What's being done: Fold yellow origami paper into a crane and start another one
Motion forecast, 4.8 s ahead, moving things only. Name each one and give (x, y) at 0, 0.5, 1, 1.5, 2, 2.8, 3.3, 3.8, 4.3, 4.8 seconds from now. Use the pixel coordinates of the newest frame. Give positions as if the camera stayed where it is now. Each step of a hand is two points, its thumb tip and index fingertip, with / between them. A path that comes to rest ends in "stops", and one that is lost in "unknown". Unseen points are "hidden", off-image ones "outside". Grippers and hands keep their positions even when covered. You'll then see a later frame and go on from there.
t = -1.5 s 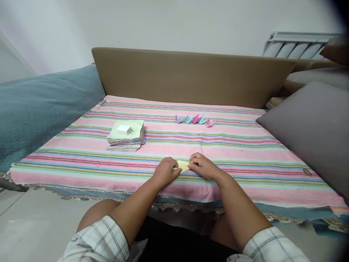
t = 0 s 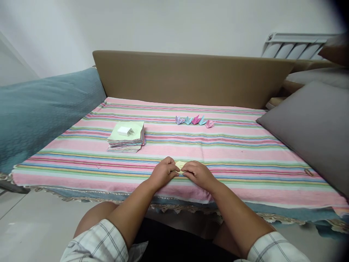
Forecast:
left hand: (177, 174)/(181, 172) (179, 171)/(181, 169) (180, 171)/(182, 171) (180, 175)/(181, 174) (178, 173)/(180, 168) (172, 169)/(168, 170) (170, 169)/(167, 169) (159, 168)/(165, 165) (170, 178)/(179, 172) (171, 178)/(176, 171)

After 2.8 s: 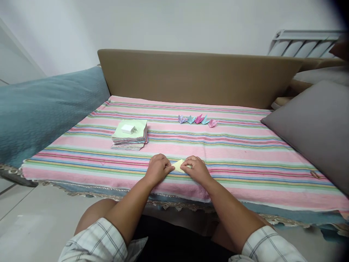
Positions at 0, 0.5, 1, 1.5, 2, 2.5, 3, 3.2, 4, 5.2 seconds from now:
left hand: (174, 168)/(170, 168) (172, 167)/(169, 168) (161, 166)/(167, 163) (172, 176)/(181, 171) (172, 176)/(178, 170) (170, 174)/(168, 172) (179, 183)/(184, 174) (179, 183)/(184, 173) stops
right hand: (182, 166)/(181, 167) (182, 166)/(182, 168) (182, 167)/(181, 169) (181, 166)/(181, 168) (182, 167)/(181, 168) (182, 167)/(181, 169) (184, 167)/(182, 164) (189, 165)/(188, 166) (191, 165)/(192, 167) (197, 167)/(194, 162)

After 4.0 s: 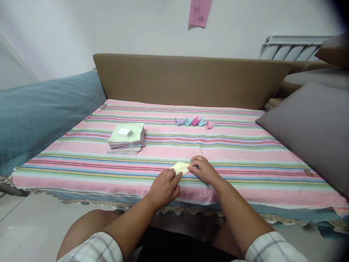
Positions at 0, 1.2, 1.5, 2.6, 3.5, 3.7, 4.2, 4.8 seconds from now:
right hand: (189, 167)/(190, 169) (195, 169)/(192, 164) (191, 167)/(190, 167) (187, 169)/(191, 168) (195, 173)/(190, 170) (189, 181)/(185, 172) (196, 173)/(198, 170) (183, 192)/(179, 170)

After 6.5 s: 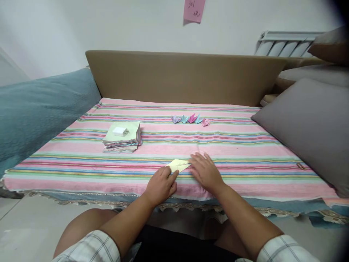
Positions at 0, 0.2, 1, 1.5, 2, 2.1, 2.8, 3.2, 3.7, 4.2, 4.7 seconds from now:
left hand: (174, 182)/(179, 171) (174, 183)/(180, 171) (175, 184)/(176, 172) (172, 184)/(167, 172) (169, 177)/(176, 174) (170, 178)/(176, 174) (171, 181)/(180, 172) (173, 181)/(180, 172) (172, 182)/(180, 172) (177, 183)/(181, 173) (171, 180)/(178, 172)
right hand: (190, 170)/(188, 161) (177, 190)/(174, 167) (177, 170)/(173, 166) (177, 171)/(173, 166) (177, 171)/(173, 166) (176, 170)/(173, 165) (183, 168)/(179, 161) (182, 169)/(179, 161) (190, 164)/(185, 158) (171, 185)/(171, 163) unknown

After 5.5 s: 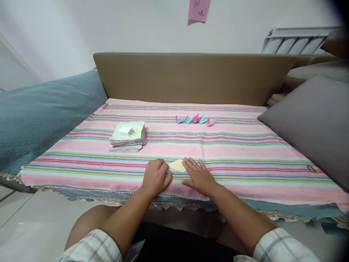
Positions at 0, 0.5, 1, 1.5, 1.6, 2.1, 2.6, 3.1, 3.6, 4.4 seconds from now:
left hand: (171, 172)/(170, 170) (179, 177)/(181, 175) (179, 177)/(182, 174) (180, 178)/(181, 173) (180, 178)/(183, 172) (180, 178)/(183, 172) (180, 178)/(182, 174) (181, 178)/(183, 174) (182, 181)/(184, 174) (168, 170)/(167, 169)
right hand: (181, 181)/(181, 162) (184, 180)/(185, 161) (183, 184)/(183, 157) (184, 179)/(186, 161) (187, 177)/(191, 159) (187, 167)/(193, 151) (200, 163)/(197, 149) (183, 175)/(181, 161) (178, 185)/(177, 162) (178, 176)/(176, 161)

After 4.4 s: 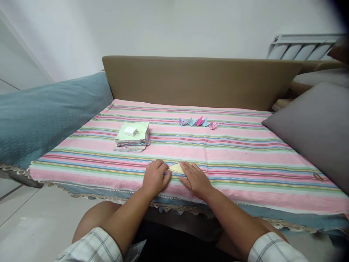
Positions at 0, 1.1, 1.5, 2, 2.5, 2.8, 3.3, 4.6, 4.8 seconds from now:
left hand: (171, 171)/(170, 170) (176, 179)/(182, 170) (175, 181)/(185, 173) (176, 181)/(185, 173) (177, 181)/(185, 174) (177, 180)/(185, 174) (179, 181)/(184, 173) (171, 168)/(175, 158) (189, 188)/(187, 167)
right hand: (180, 178)/(179, 163) (179, 181)/(177, 166) (187, 178)/(194, 160) (186, 189)/(187, 169) (182, 180)/(181, 164) (179, 177)/(180, 162) (179, 186)/(178, 166) stops

